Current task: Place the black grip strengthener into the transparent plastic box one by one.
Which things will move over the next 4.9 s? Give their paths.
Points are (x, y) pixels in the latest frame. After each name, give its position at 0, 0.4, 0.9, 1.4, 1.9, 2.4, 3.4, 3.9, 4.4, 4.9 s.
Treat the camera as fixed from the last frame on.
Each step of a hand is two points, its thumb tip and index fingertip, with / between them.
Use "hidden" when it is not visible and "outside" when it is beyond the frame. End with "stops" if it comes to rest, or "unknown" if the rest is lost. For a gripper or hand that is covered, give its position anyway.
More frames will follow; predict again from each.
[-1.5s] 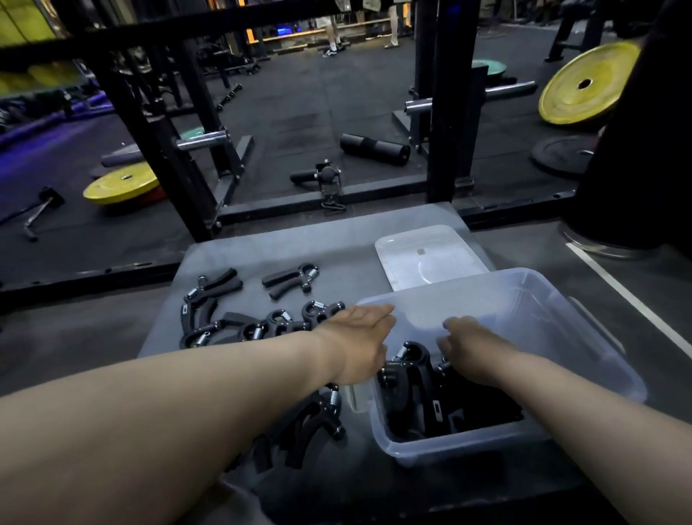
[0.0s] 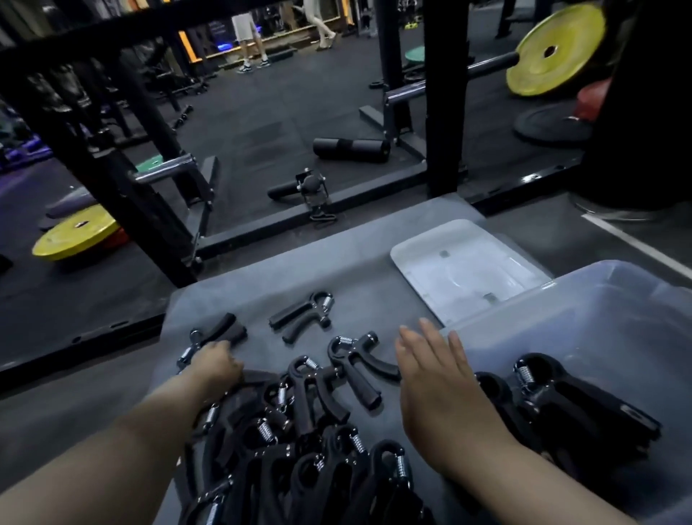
black grip strengthener: (211, 338) (211, 338) (228, 345) (229, 307) (285, 324) (377, 343) (506, 406) (484, 416) (474, 410) (468, 411)
left hand: (235, 362)/(229, 352) (228, 358)/(219, 353) (236, 361)/(220, 341) (222, 315)/(217, 324) (290, 311)/(288, 319) (386, 340)/(379, 321) (463, 390)/(441, 326) stops
right hand: (424, 403)/(408, 363) (416, 407)/(401, 354) (410, 377)/(393, 328) (411, 378)/(394, 333) (409, 383)/(395, 333) (421, 378)/(432, 298) (547, 412)/(560, 425) (530, 421)/(531, 405) (524, 434)/(524, 398) (516, 449)/(519, 408)

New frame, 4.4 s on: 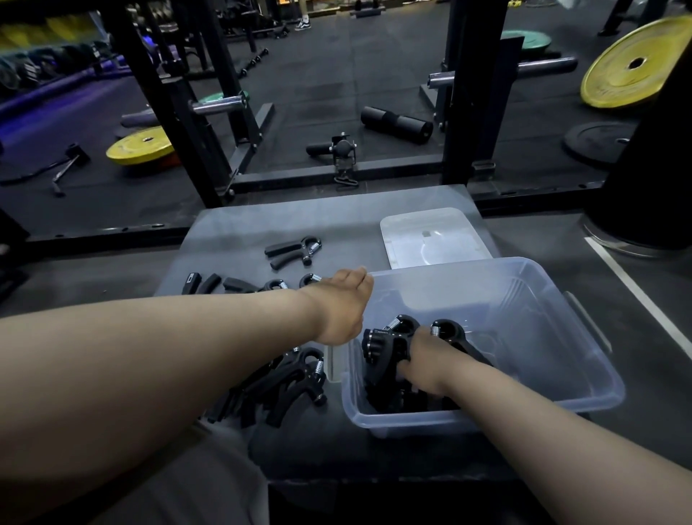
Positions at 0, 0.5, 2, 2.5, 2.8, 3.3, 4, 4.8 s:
black grip strengthener: (295, 251) (295, 251) (295, 251) (295, 251) (295, 251) (300, 245) (315, 222) (509, 339)
left hand: (361, 312)/(369, 269) (359, 313)/(368, 269) (279, 253)/(274, 259) (303, 251)/(298, 252) (291, 260)/(277, 251) (293, 251)/(280, 257) (271, 195)/(283, 211) (374, 319)/(388, 301)
right hand: (402, 360)/(419, 342) (395, 370)/(418, 353) (340, 296)/(347, 262) (341, 296)/(351, 262) (339, 295)/(348, 261) (339, 297)/(348, 263) (342, 278)/(356, 257) (501, 339)/(509, 345)

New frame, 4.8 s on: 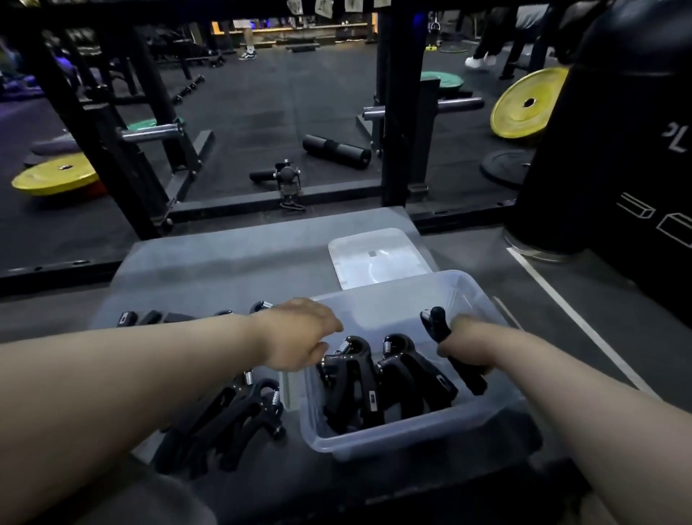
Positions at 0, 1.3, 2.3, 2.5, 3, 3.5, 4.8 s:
black grip strengthener: (452, 346) (417, 362) (408, 366) (409, 365) (411, 356) stops
black grip strengthener: (270, 313) (270, 313) (270, 313) (270, 313) (270, 313) (270, 313) (284, 320)
left hand: (329, 342)/(341, 322) (324, 358)/(328, 356) (322, 362)/(322, 360) (321, 359)/(327, 353) (293, 345)/(305, 330) (250, 315)/(252, 310) (297, 343)/(288, 331)
right hand: (445, 347)/(453, 352) (410, 352)/(433, 349) (428, 373)/(423, 377) (412, 352)/(425, 347) (297, 327)/(308, 295) (285, 339)/(300, 293) (285, 340)/(298, 294)

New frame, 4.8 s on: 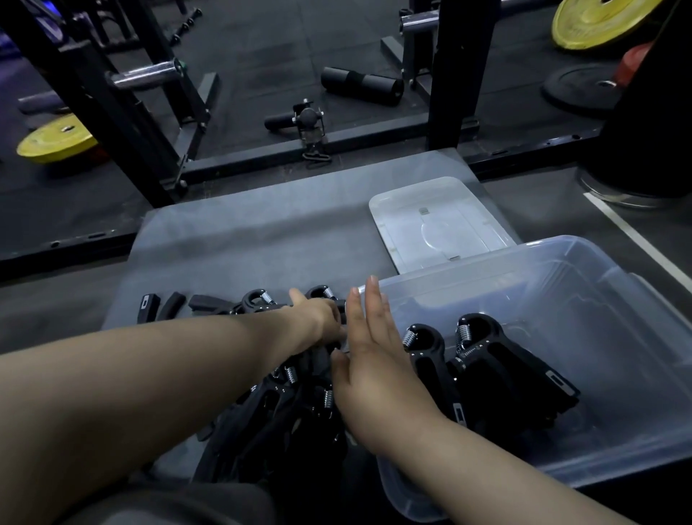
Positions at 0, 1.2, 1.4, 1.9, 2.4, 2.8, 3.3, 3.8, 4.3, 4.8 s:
black grip strengthener: (330, 306) (473, 319) (489, 328) (463, 385) (449, 400) (439, 396) (432, 388) (429, 386) (435, 393) (445, 402)
left hand: (346, 331)/(332, 313) (440, 327)/(456, 306) (444, 333)/(455, 323) (391, 323)/(412, 294) (377, 323)/(402, 297) (374, 326)/(401, 299) (374, 329)/(394, 268) (376, 332)/(397, 269) (376, 331)/(396, 269) (366, 305)/(380, 268)
right hand: (341, 345)/(352, 281) (440, 316)/(433, 309) (458, 325)/(464, 314) (457, 363)/(471, 364) (450, 389)/(461, 387) (439, 390)/(439, 366) (435, 391)/(457, 359) (441, 388)/(462, 356) (442, 367)/(449, 373) (383, 343)/(385, 291)

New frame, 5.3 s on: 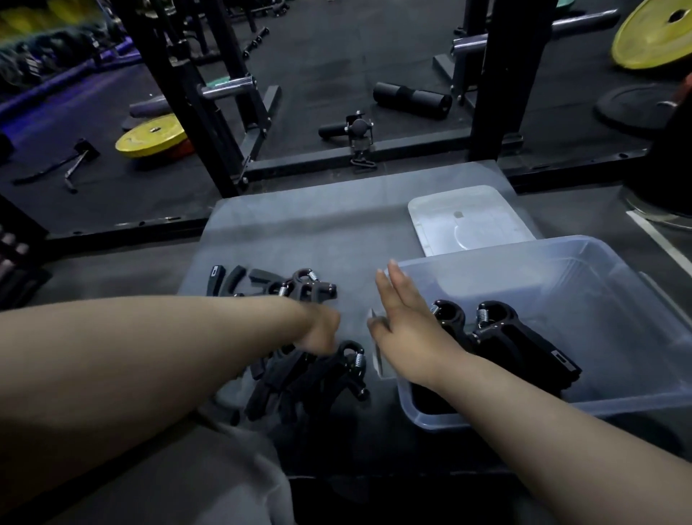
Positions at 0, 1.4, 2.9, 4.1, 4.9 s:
black grip strengthener: (341, 379) (520, 261) (520, 338) (516, 343) (516, 343)
left hand: (332, 346)/(320, 340) (487, 327)/(491, 296) (412, 301)/(443, 272) (405, 289)/(426, 250) (315, 350)/(305, 330)
right hand: (371, 314)/(379, 267) (505, 263)/(489, 268) (500, 330)/(508, 331) (465, 319)/(488, 277) (372, 304)/(376, 266)

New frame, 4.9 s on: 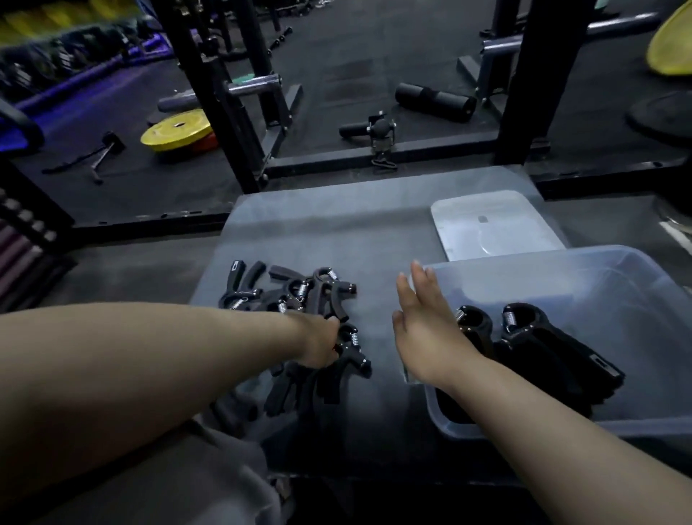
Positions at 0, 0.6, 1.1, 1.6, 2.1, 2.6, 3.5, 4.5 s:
black grip strengthener: (342, 359) (354, 337) (382, 242) (509, 279) (479, 261) (588, 286) (592, 349) (594, 363)
left hand: (336, 350)/(326, 329) (352, 333)/(344, 340) (376, 257)/(386, 254) (485, 282)/(507, 272) (463, 223)/(465, 220) (466, 259)/(484, 244) (463, 291)/(475, 257) (464, 294)/(476, 257)
right hand: (398, 308)/(403, 269) (406, 314)/(406, 271) (401, 312)/(403, 273) (521, 261)/(492, 260) (496, 241)/(472, 255) (568, 288)/(569, 291) (583, 345)/(580, 346) (564, 341)/(569, 362)

